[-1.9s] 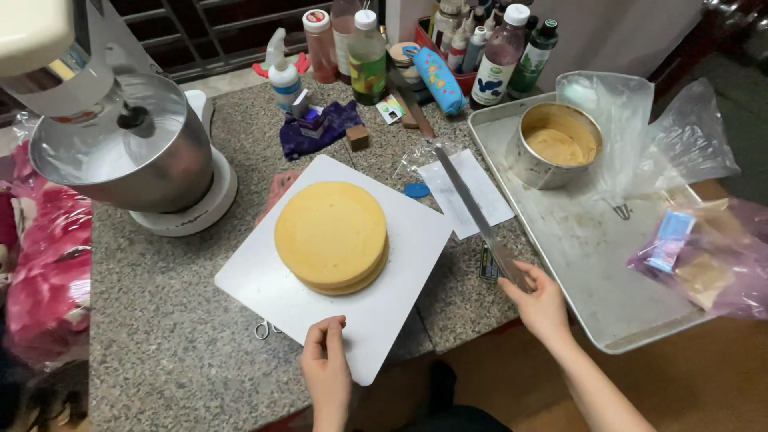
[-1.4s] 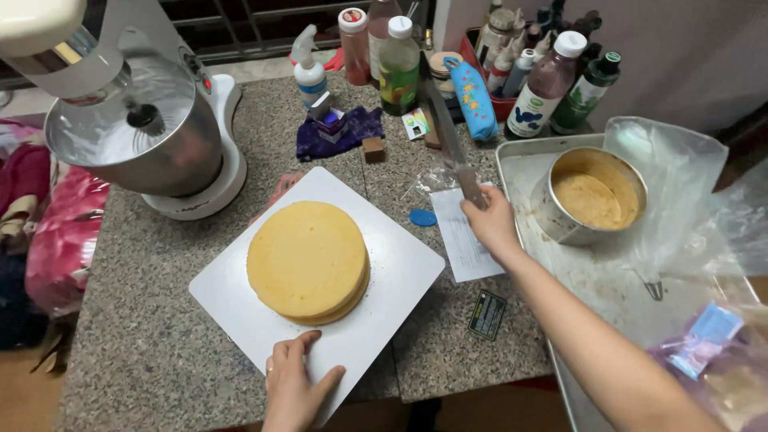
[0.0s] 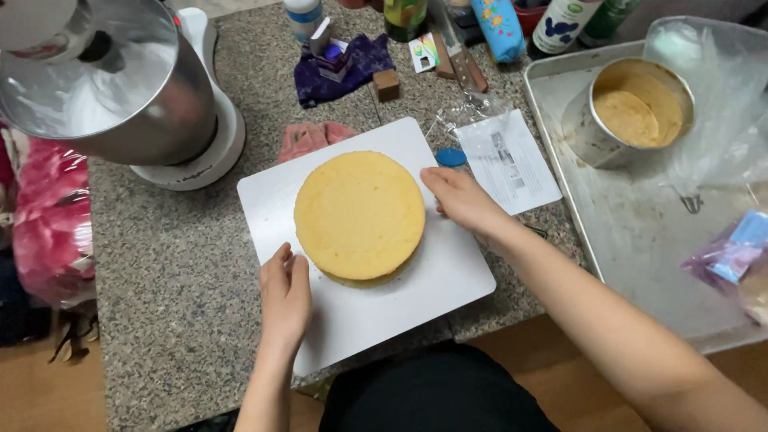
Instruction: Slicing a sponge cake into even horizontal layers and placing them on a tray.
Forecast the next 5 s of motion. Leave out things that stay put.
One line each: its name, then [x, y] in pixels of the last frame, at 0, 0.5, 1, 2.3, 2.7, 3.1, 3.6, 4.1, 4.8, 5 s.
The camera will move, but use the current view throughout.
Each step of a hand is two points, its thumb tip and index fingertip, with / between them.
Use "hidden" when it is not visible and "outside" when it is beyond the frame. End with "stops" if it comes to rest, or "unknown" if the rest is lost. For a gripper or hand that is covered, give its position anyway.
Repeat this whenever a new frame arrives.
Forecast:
stack of two sponge cake layers: [359, 215] [346, 221] [472, 220] [666, 251] [656, 264] [657, 268] [661, 273] stops
single round sponge cake layer: [365, 282] [365, 282] [365, 282] [365, 282] [365, 282] [365, 282] [365, 282] [359, 224] stops
left hand: [301, 261]/[290, 248] [308, 248]/[308, 237] [396, 266]/[407, 245] [502, 285]/[498, 271] [507, 293]/[501, 282] [491, 298]/[487, 286] [309, 287]/[306, 271] [318, 249]/[306, 244] [333, 237]/[322, 227] [328, 241]/[322, 227]
right hand: [425, 173]/[423, 172] [374, 199]/[393, 197] [519, 204]/[521, 159] [675, 293]/[675, 255] [659, 315]/[651, 284] [666, 325]/[655, 295] [540, 246]/[540, 229] [400, 204]/[409, 182] [388, 207]/[391, 188] [391, 206]/[393, 183]

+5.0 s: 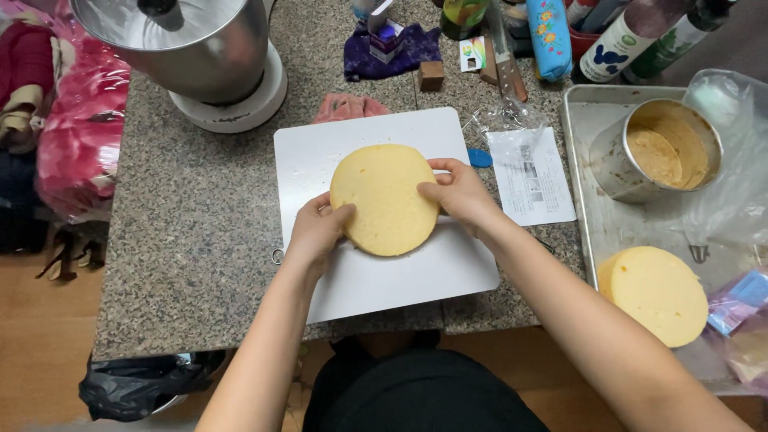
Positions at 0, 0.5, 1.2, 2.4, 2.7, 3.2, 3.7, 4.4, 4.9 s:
single round sponge cake layer: [384, 199] [383, 200] [502, 217] outside outside outside outside [437, 222] [432, 221]
white square cake board: [384, 212] [383, 211] [502, 226] outside outside outside outside [437, 235] [428, 233]
left hand: [351, 208]/[346, 195] [326, 226]/[322, 205] [439, 234]/[447, 205] [657, 215]/[625, 195] [657, 216]/[626, 197] [654, 216]/[622, 199] [613, 211]/[586, 199] [330, 249]/[327, 235] [329, 242]/[323, 225]
right hand: [420, 187]/[424, 167] [468, 201]/[467, 208] [592, 277]/[577, 259] outside outside outside outside [528, 235]/[524, 218] [510, 239]/[513, 228]

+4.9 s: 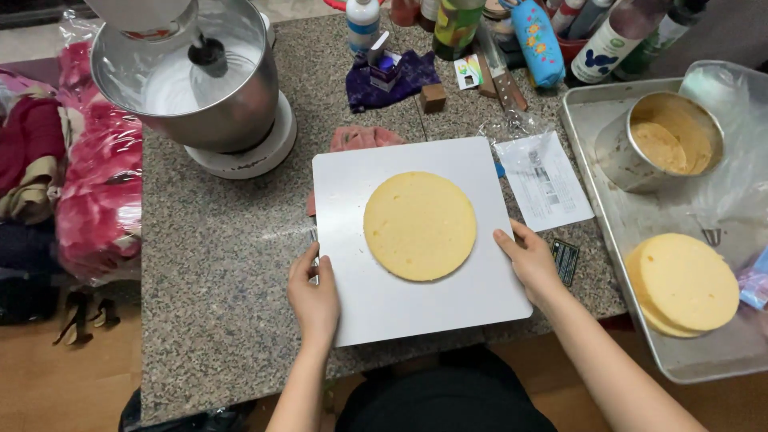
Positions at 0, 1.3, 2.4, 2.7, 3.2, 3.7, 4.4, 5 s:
single round sponge cake layer: [420, 226] [401, 224] stops
white square cake board: [418, 238] [406, 233] [387, 231] [388, 235] [391, 239] [394, 239] [401, 245] [402, 245]
left hand: [324, 259]/[315, 243] [367, 346]/[365, 332] [278, 308]/[322, 281] [305, 312]/[344, 287] [285, 314]/[347, 288] [271, 323]/[328, 295] [291, 318]/[331, 298] [341, 336]/[342, 326]
right hand: [497, 233]/[497, 222] [476, 318]/[463, 282] [395, 371]/[404, 298] [413, 332]/[440, 277] [390, 428]/[372, 361] [421, 324]/[447, 279] [398, 371]/[396, 356] [461, 302]/[449, 291]

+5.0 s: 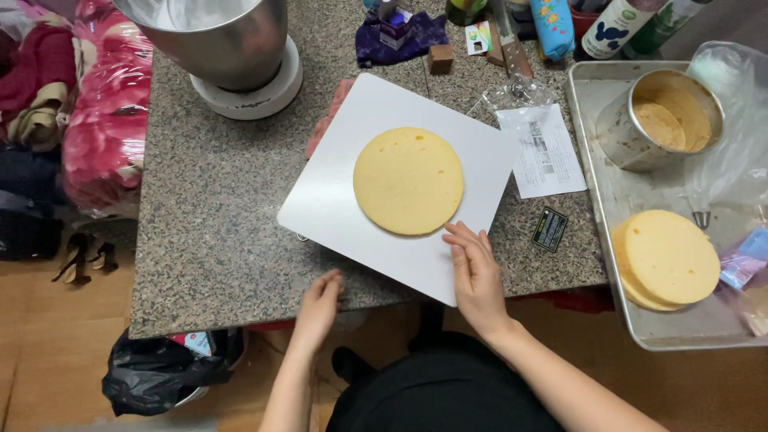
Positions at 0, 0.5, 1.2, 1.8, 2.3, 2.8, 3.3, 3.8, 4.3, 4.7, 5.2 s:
long icing spatula with wooden handle: [520, 50] [520, 50] [520, 50] [520, 50] [514, 39] [590, 48] [497, 159] [487, 174] [482, 189] [469, 220] [462, 238]
left hand: [336, 280]/[338, 273] [307, 239]/[306, 245] [354, 213]/[348, 190] [323, 237]/[319, 226] [326, 233]/[325, 225] [328, 225]/[329, 216] [342, 215]/[329, 197] [377, 216]/[332, 172] [373, 220]/[332, 170] [380, 227]/[335, 179] [430, 254]/[370, 225]
right hand: [454, 248]/[443, 238] [493, 227]/[483, 241] [476, 204]/[490, 176] [546, 76]/[541, 73] [515, 74]/[511, 72] [607, 117]/[608, 115] [534, 220]/[540, 197] [529, 229]/[533, 206] [526, 238]/[524, 215] [509, 266]/[508, 243] [505, 291]/[504, 266]

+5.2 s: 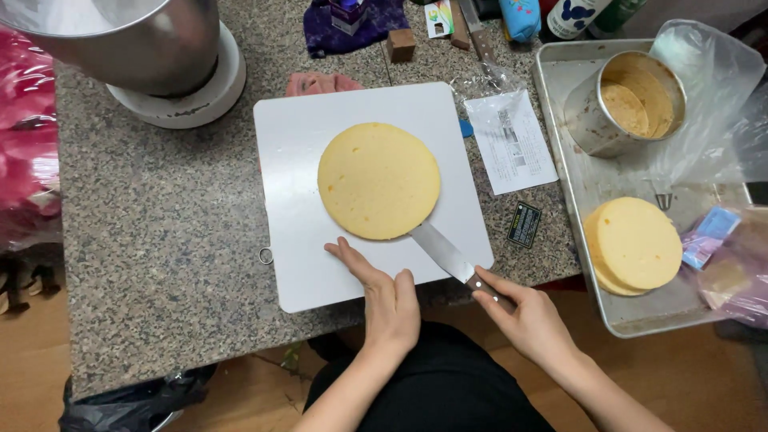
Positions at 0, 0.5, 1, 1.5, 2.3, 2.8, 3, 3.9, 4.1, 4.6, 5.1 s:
long icing spatula with wooden handle: [434, 245] [444, 247] [431, 247] [423, 247] [409, 255] [392, 287] [396, 257] [503, 132] [496, 126] [491, 124] [489, 122]
single round sponge cake layer: [378, 180] [387, 180] [384, 175] [374, 176] [373, 176] [362, 184] stops
left hand: [401, 270]/[335, 242] [328, 250]/[299, 209] [341, 254]/[299, 211] [332, 207]/[318, 195] [333, 188]/[319, 177] [260, 166]/[263, 165] [236, 178]/[237, 167] [277, 238]/[264, 217] [306, 254]/[281, 230] [318, 251]/[272, 211] [319, 264]/[278, 225]
right hand: [480, 299]/[479, 271] [486, 299]/[489, 273] [476, 304]/[473, 276] [469, 303]/[463, 276] [463, 304]/[456, 278] [470, 326]/[457, 297] [472, 313]/[462, 282] [505, 219]/[508, 209] [499, 218]/[501, 211] [498, 221]/[498, 215] [492, 214]/[492, 208]

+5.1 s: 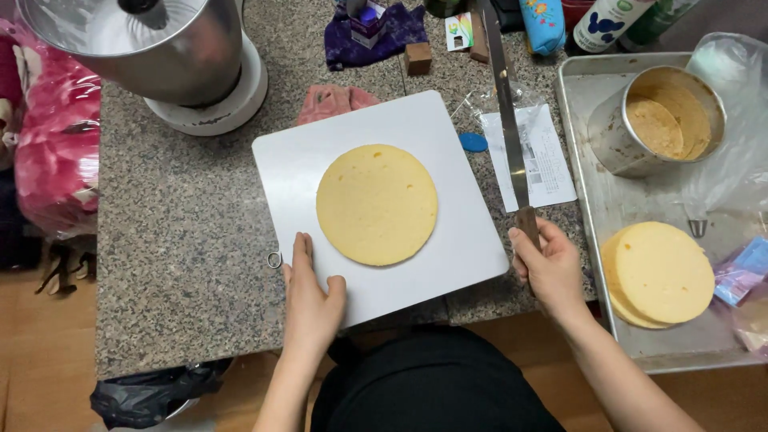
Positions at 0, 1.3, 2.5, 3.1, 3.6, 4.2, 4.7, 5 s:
long icing spatula with wooden handle: [511, 138] [479, 141] [504, 155] [428, 199] [421, 228] [418, 237] [382, 250] [406, 220]
single round sponge cake layer: [377, 204] [377, 204] [377, 204] [334, 230] [344, 214] [337, 216] [346, 217] [346, 217]
white square cake board: [378, 208] [366, 207] [361, 215] [349, 228] stops
left hand: [334, 278]/[296, 237] [412, 312]/[357, 271] [413, 333]/[389, 296] [395, 303]/[393, 259] [353, 231]/[311, 197] [358, 267]/[353, 247] [335, 217]/[325, 210] [287, 217]/[288, 216]
right hand: [513, 233]/[513, 227] [475, 210]/[467, 201] [487, 241]/[478, 233] [458, 296]/[467, 276] [469, 320]/[471, 299] [484, 300]/[448, 315] [444, 326]/[425, 317] [451, 309]/[443, 288]

